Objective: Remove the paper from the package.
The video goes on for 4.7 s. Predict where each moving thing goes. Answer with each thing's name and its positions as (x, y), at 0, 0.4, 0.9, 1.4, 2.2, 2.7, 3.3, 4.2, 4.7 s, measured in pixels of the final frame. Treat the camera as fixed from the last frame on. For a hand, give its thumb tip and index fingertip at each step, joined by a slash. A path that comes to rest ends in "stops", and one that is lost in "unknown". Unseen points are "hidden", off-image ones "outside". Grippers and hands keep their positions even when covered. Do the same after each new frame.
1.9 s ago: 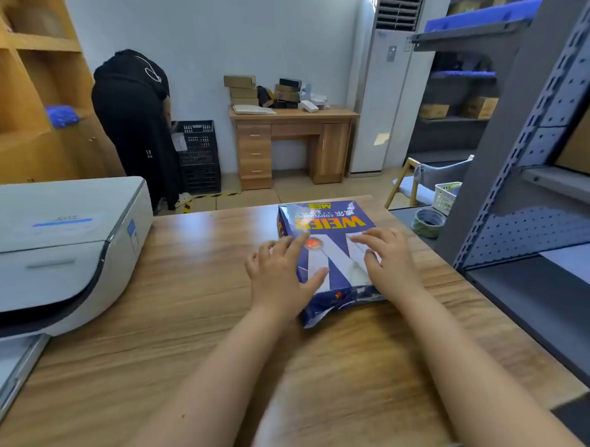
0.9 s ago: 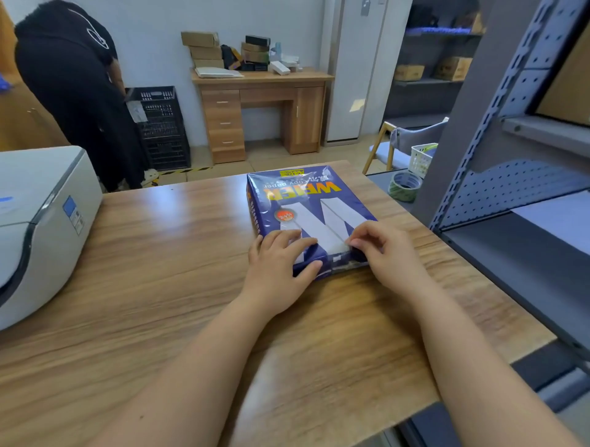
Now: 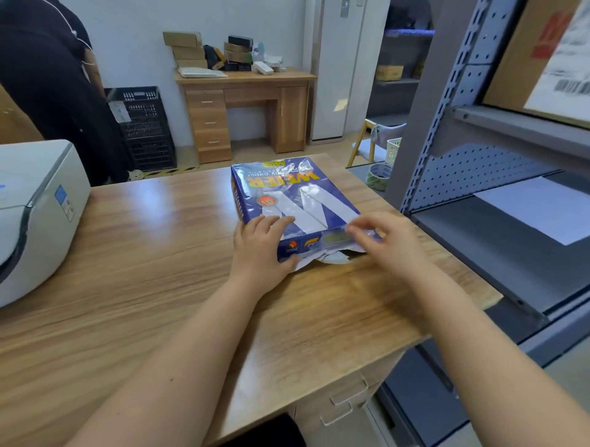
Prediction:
left hand: (298, 256)/(290, 220) (293, 252)/(290, 213) (297, 249)/(298, 219) (289, 258)/(288, 248) (291, 218)/(289, 221) (295, 238)/(295, 233) (292, 229)/(293, 227) (293, 226)/(296, 224) (294, 230)/(297, 230)
right hand: (352, 228)/(347, 227) (360, 245)/(338, 215) (340, 238)/(336, 219) (356, 236)/(346, 236) (320, 238)/(319, 235) (319, 234)/(318, 232) (321, 223)/(321, 223) (323, 221)/(321, 222) (324, 228)/(323, 225)

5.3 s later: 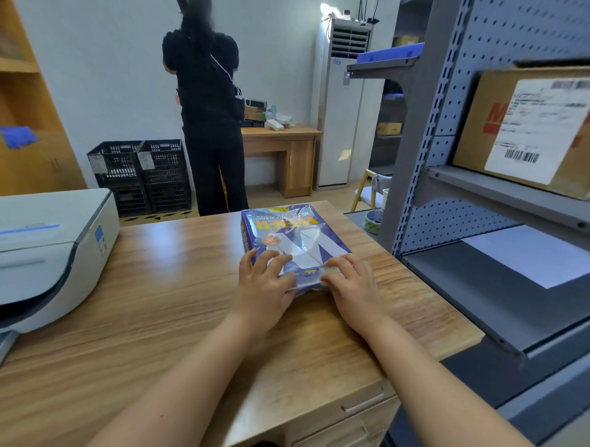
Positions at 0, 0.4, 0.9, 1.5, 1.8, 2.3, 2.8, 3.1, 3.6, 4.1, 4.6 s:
stack of white paper: (309, 287) (312, 291) (320, 304) (330, 304) (325, 307) (339, 315) (337, 315) (346, 318) (345, 317) (339, 313) (333, 319)
left hand: (293, 283)/(288, 287) (296, 300)/(289, 302) (291, 326)/(292, 324) (296, 332)/(298, 330) (254, 295)/(253, 285) (272, 325)/(281, 312) (272, 335)/(279, 319) (278, 325)/(283, 317) (275, 322)/(283, 316) (262, 316)/(267, 316) (259, 313)/(256, 319)
right hand: (327, 279)/(327, 281) (335, 303)/(332, 289) (346, 320)/(344, 316) (381, 307)/(376, 304) (381, 303)/(375, 293) (395, 314)/(390, 302) (383, 305)/(373, 300) (391, 309)/(382, 302) (391, 302)/(393, 315) (392, 310)/(391, 314) (393, 322)/(394, 323)

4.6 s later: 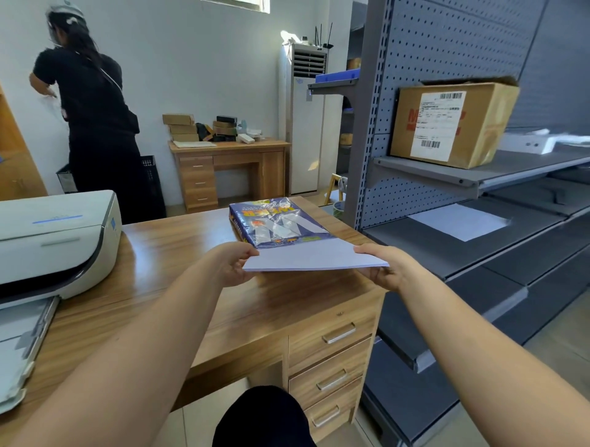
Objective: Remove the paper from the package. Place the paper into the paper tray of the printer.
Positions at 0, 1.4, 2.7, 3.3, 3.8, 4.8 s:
stack of white paper: (312, 255) (269, 238) (77, 238) outside outside outside
left hand: (259, 259)/(258, 261) (199, 241)/(205, 233) outside/(1, 236) outside outside outside
right hand: (352, 252)/(352, 254) (324, 229)/(323, 227) (142, 215)/(134, 210) (24, 273)/(16, 267) outside outside

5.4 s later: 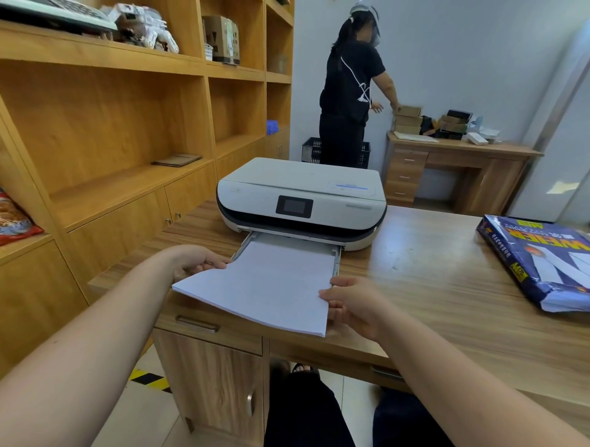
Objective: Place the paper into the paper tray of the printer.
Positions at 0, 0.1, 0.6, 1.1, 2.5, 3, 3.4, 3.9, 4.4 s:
stack of white paper: (272, 281) (272, 280) (274, 280) (279, 273) (279, 276) (281, 273) (283, 269) stops
left hand: (223, 268)/(231, 270) (224, 265)/(230, 268) (210, 276)/(217, 279) (216, 275)/(225, 273) (211, 289)/(219, 280) (218, 287)/(225, 279) (224, 276)/(228, 265) (221, 281)/(223, 269) (222, 282)/(224, 263)
right hand: (317, 297)/(326, 281) (317, 295)/(326, 279) (318, 293)/(326, 281) (317, 290)/(315, 286) (314, 308)/(310, 296) (318, 297)/(328, 270) (318, 294)/(318, 276) (319, 311)/(317, 289) (318, 306)/(319, 287)

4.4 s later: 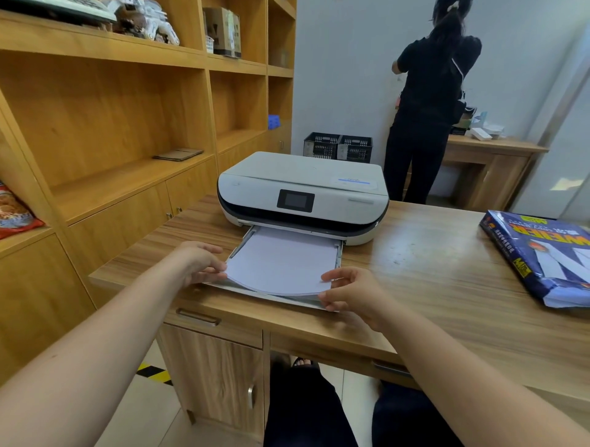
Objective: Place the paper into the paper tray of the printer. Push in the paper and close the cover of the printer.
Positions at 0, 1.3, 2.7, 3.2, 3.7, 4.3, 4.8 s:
printer paper tray: (279, 297) (279, 297) (279, 297) (282, 287) (282, 284) stops
left hand: (223, 275)/(224, 256) (231, 279)/(233, 245) (211, 204)/(228, 211) (222, 214)/(238, 221) (226, 215)/(240, 227) (227, 218)/(242, 231) (232, 222)/(243, 224)
right hand: (319, 300)/(320, 281) (317, 295)/(322, 280) (345, 242)/(339, 232) (361, 239)/(347, 241) (362, 239)/(347, 241) (353, 240)/(345, 240) (345, 246)/(341, 242)

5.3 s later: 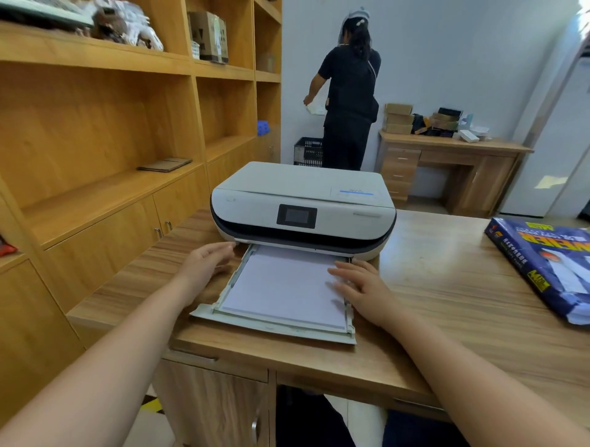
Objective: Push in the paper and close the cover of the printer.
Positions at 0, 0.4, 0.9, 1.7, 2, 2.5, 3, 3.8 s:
stack of white paper: (287, 285) (287, 285) (291, 283) (292, 272) (299, 266) (302, 258) hidden hidden
printer paper tray: (281, 304) (281, 304) (288, 312) (289, 291) (298, 283) (301, 267) (303, 256) (304, 255)
left hand: (232, 246)/(237, 242) (264, 283)/(264, 249) (282, 325)/(280, 270) (283, 295)/(282, 255) (290, 279)/(291, 237) (295, 261)/(291, 218) (294, 252)/(287, 203) (294, 252)/(287, 203)
right hand: (334, 281)/(329, 266) (308, 315)/(304, 276) (309, 331)/(298, 289) (311, 292)/(307, 261) (314, 280)/(315, 252) (318, 262)/(323, 231) (321, 255)/(321, 216) (322, 256)/(320, 216)

